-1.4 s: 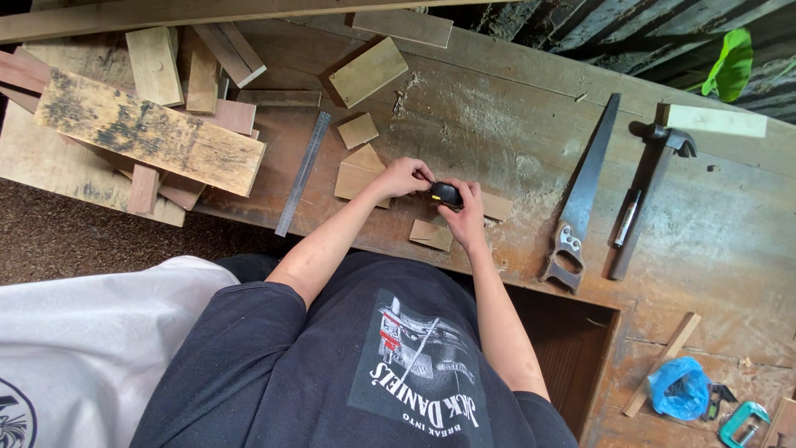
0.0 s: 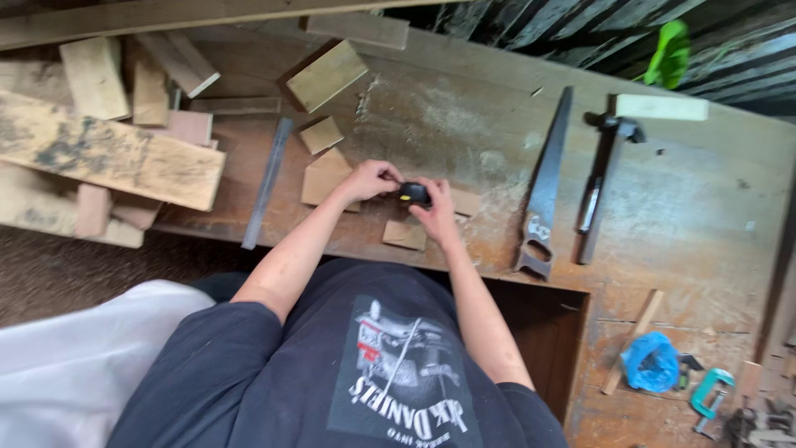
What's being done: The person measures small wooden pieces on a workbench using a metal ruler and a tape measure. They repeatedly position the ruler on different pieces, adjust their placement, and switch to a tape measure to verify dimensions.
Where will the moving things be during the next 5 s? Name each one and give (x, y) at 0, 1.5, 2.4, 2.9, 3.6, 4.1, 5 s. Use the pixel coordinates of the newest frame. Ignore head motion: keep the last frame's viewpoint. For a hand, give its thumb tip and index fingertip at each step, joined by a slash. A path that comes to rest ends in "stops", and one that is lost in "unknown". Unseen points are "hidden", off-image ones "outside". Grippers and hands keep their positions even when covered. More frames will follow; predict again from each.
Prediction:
black and yellow tape measure: (414, 194) (424, 195) (452, 205) (453, 210) (461, 217) (487, 228) (467, 227)
left hand: (400, 187)/(402, 180) (392, 179)/(392, 175) (402, 191)/(401, 184) (395, 186)/(395, 182) (377, 174)/(388, 166) (375, 174)/(384, 165) (374, 180)/(381, 169)
right hand: (414, 208)/(416, 183) (418, 208)/(426, 180) (448, 216)/(452, 191) (450, 221)/(452, 196) (454, 227)/(462, 202) (482, 238)/(490, 215) (463, 237)/(467, 211)

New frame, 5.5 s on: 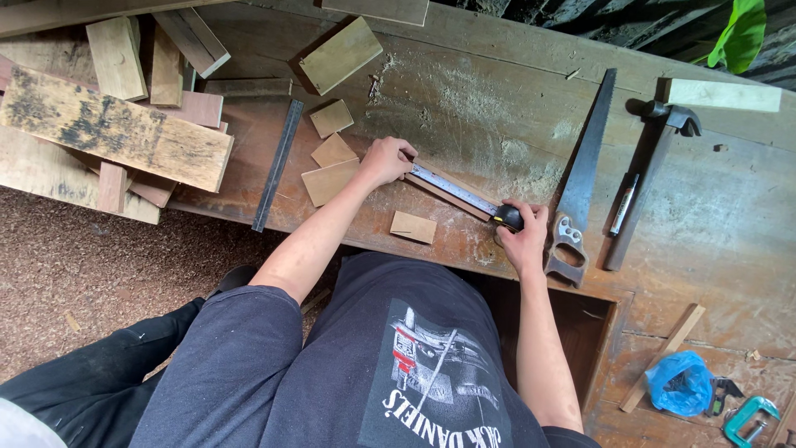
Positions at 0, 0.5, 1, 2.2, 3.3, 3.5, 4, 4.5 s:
black and yellow tape measure: (509, 218) (511, 217) (512, 216) (517, 212) (465, 217) (462, 216) (512, 214) (516, 217)
left hand: (408, 166)/(413, 155) (408, 166)/(414, 155) (415, 174)/(417, 160) (410, 171)/(412, 162) (448, 210)/(454, 197) (442, 208)/(453, 193) (405, 177)/(411, 164) (410, 168)/(412, 160)
right hand: (504, 227)/(508, 202) (504, 225)/(514, 205) (506, 224)/(514, 204) (513, 220)/(522, 200) (479, 200)/(467, 194) (472, 204)/(465, 193) (500, 217)/(515, 199) (503, 220)/(518, 203)

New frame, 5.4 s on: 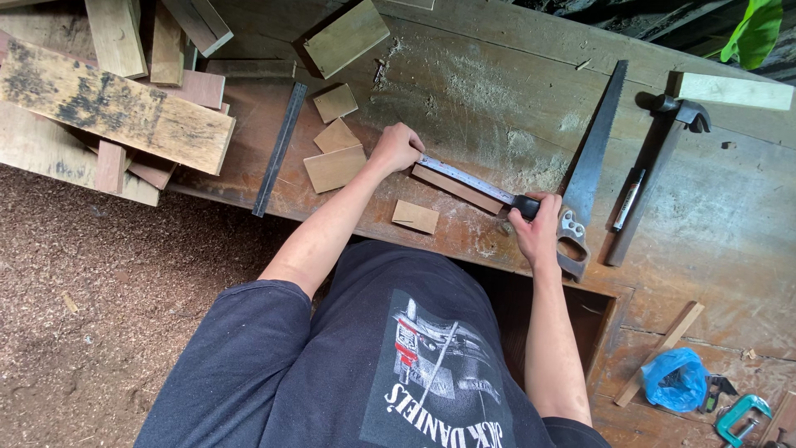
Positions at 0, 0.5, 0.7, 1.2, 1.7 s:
left hand: (417, 156)/(421, 150) (418, 154)/(421, 147) (421, 157)/(423, 152) (441, 171)/(435, 164) (439, 175)/(434, 167)

